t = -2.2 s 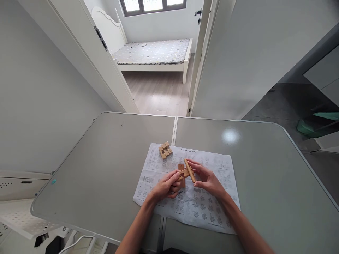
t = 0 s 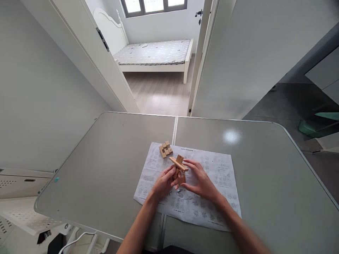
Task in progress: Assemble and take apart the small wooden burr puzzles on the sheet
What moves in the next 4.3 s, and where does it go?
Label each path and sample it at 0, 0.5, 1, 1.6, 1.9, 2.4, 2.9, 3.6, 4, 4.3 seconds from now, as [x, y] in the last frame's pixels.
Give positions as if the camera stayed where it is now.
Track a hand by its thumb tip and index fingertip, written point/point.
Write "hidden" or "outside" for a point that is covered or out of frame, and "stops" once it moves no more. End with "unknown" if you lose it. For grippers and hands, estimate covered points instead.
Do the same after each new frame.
flat notched wooden slat: [182, 178] [184, 176] [197, 160] [197, 156] [197, 158] [192, 159] [188, 166] [187, 168] hidden hidden
left hand: [176, 168]/[179, 171] [175, 166]/[181, 168] [175, 166]/[181, 170] [174, 166]/[181, 170] [174, 166]/[181, 169] [175, 165]/[181, 168] [177, 167]/[182, 169] [178, 168]/[185, 173] [181, 173]/[187, 179] [185, 179]/[187, 182]
right hand: [183, 183]/[182, 164] [182, 182]/[183, 163] [197, 169]/[199, 150] [199, 163]/[198, 152] [199, 163]/[195, 159] [200, 163]/[196, 164] [197, 165]/[191, 165] [195, 168]/[189, 167] [193, 169]/[189, 168] [192, 172]/[189, 171]

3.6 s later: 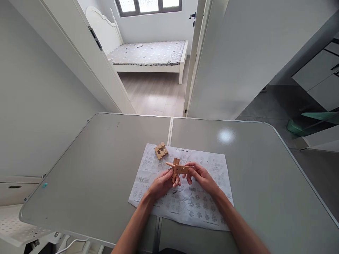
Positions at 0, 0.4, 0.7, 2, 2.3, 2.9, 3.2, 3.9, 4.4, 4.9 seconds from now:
left hand: [173, 170]/[180, 175] [176, 175]/[182, 180] [180, 181]/[182, 183] [173, 173]/[176, 193] [180, 179]/[181, 179] stops
right hand: [190, 169]/[184, 168] [188, 171]/[184, 169] [187, 174]/[185, 172] [182, 177]/[183, 176] [186, 170]/[185, 168] [188, 170]/[187, 169] [188, 170]/[188, 170] [186, 169]/[185, 168] [188, 170]/[187, 171] [187, 172]/[187, 171]

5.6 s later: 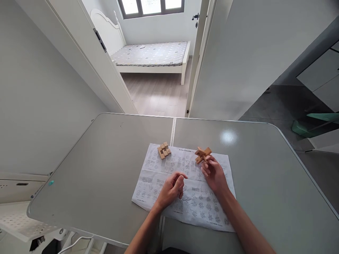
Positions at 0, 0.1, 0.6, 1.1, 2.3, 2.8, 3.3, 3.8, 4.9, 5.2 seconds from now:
flat-slat wooden cross puzzle: [203, 155] [208, 154] [213, 155] stops
chunky light wooden burr puzzle: [164, 150] [164, 150] [164, 150] [164, 150] [165, 150] [177, 165] [188, 183] [185, 184] [180, 184] [178, 186]
left hand: [183, 176]/[187, 180] [184, 177]/[187, 180] [184, 178]/[187, 181] [185, 178]/[188, 181] [172, 155]/[165, 142] [183, 174]/[179, 154] [193, 190]/[195, 174] [182, 195]/[183, 175] [182, 197]/[177, 174] [184, 202]/[178, 179]
right hand: [208, 160]/[206, 161] [211, 160]/[210, 159] [198, 168]/[194, 165] [191, 168]/[188, 170] [191, 168]/[187, 169] [192, 169]/[188, 170] [193, 186]/[193, 185] [190, 192]/[191, 189] [185, 189]/[183, 188] [180, 189]/[182, 191]

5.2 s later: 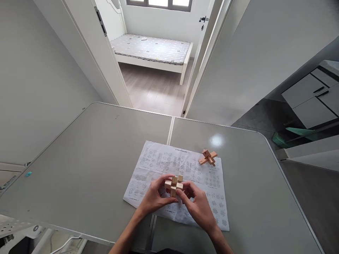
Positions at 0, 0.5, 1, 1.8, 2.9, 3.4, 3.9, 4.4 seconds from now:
chunky light wooden burr puzzle: [174, 186] [173, 185] [174, 190] [169, 179] [172, 184] [174, 186] [177, 189] [172, 186]
left hand: [179, 202]/[174, 178] [175, 196]/[173, 181] [171, 184]/[172, 185] [172, 190]/[167, 171] [174, 197]/[171, 173] [177, 200]/[174, 177] [179, 205]/[179, 181] [177, 203]/[173, 178]
right hand: [177, 189]/[178, 191] [177, 185]/[179, 190] [175, 187]/[173, 190] [182, 183]/[182, 177] [177, 199]/[175, 182] [177, 196]/[173, 181] [176, 197]/[175, 183] [177, 188]/[175, 189]

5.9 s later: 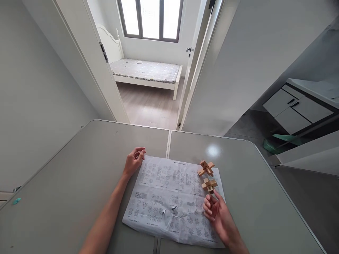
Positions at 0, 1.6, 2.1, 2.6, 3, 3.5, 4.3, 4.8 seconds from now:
left hand: [145, 151]/[146, 151] [143, 163]/[132, 168] stops

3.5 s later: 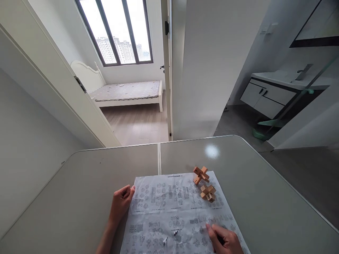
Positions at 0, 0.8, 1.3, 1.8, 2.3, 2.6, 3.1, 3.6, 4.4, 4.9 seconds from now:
flat-slat wooden cross puzzle: [201, 175] [201, 175] [200, 175] [200, 174] [176, 184] [168, 192] [167, 192] [166, 193] [167, 194] [164, 195]
left hand: [134, 187]/[122, 197] [134, 187]/[122, 197] [134, 187]/[123, 196] [134, 187]/[122, 197] [135, 187]/[125, 198] [165, 210]/[157, 178] [169, 209]/[166, 181] [169, 207]/[166, 181] [170, 216]/[164, 177] [162, 196]/[159, 176]

